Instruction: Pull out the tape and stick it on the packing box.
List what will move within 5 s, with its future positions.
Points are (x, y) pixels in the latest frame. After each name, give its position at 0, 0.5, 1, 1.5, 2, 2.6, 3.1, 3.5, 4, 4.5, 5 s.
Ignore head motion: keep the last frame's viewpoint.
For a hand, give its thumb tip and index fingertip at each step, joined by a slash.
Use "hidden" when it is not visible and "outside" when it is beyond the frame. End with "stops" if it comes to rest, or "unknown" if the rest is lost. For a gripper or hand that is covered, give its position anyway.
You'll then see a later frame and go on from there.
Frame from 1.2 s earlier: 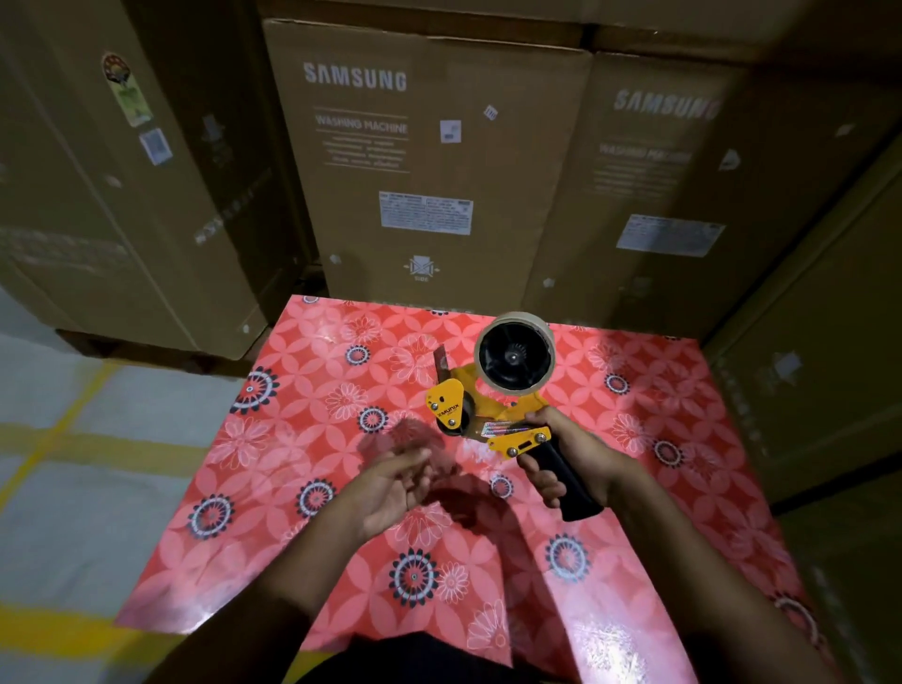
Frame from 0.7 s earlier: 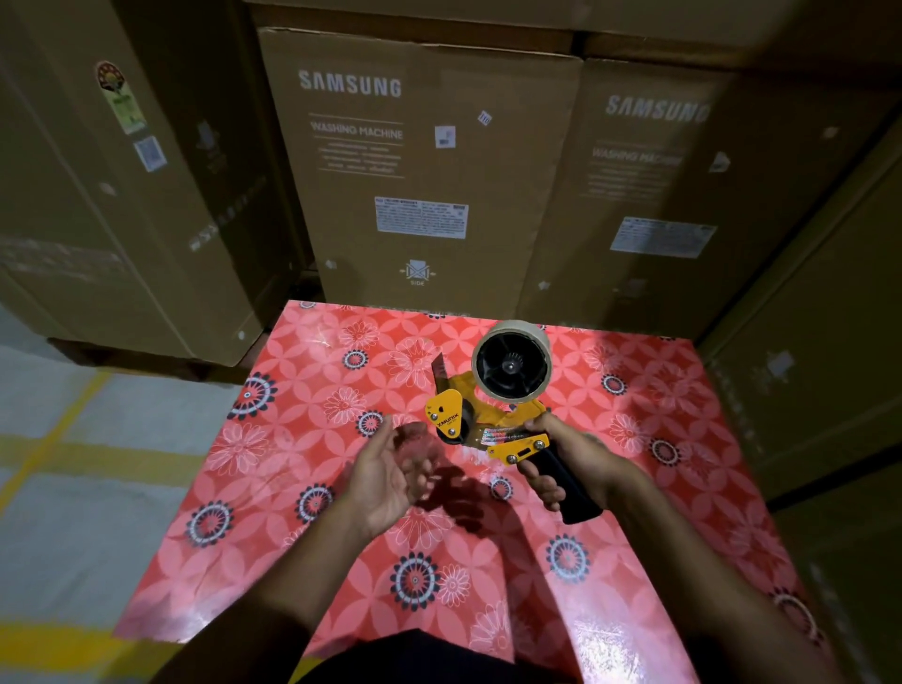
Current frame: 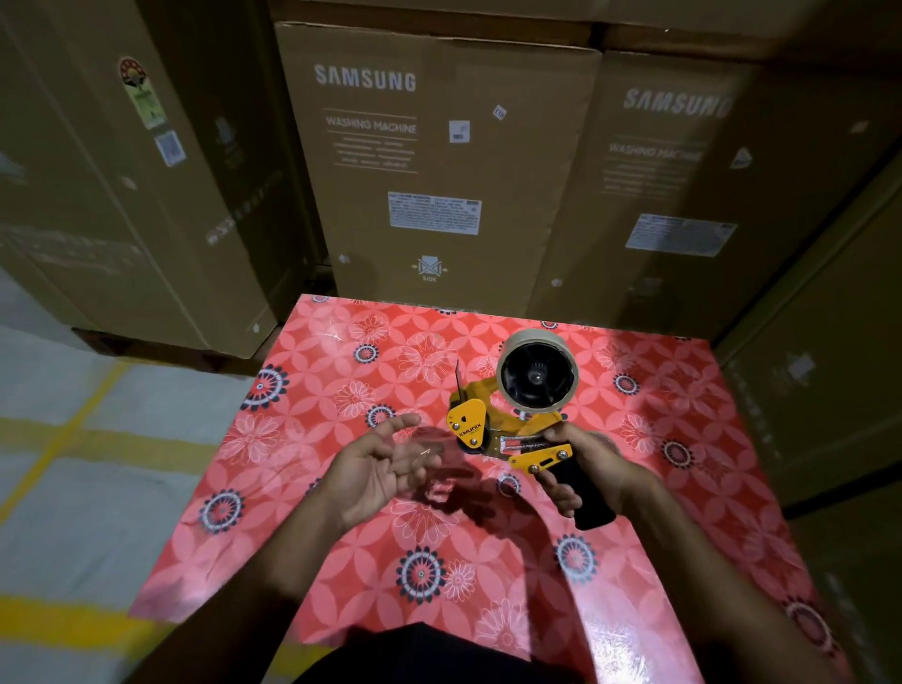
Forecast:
yellow tape dispenser with tape roll: (524, 420) (517, 432) (464, 439) (435, 419) (412, 421) (416, 434) (466, 444) (500, 450) (520, 453) (531, 460) (483, 492)
left hand: (402, 449)/(423, 424) (394, 456)/(397, 446) (350, 460)/(345, 448) (290, 441)/(278, 435) (296, 452)/(265, 445) (319, 486)/(306, 446) (351, 489)/(329, 444) (404, 500)/(380, 449) (446, 508)/(424, 458) (469, 525)/(447, 469) (402, 533)/(366, 453)
right hand: (538, 443)/(550, 487) (529, 447)/(538, 492) (477, 455)/(492, 489) (452, 429)/(475, 464) (432, 426)/(449, 461) (435, 440)/(454, 476) (482, 449)/(499, 490) (513, 455)/(536, 496) (537, 460)/(560, 497) (548, 464)/(565, 508) (507, 518)/(521, 454)

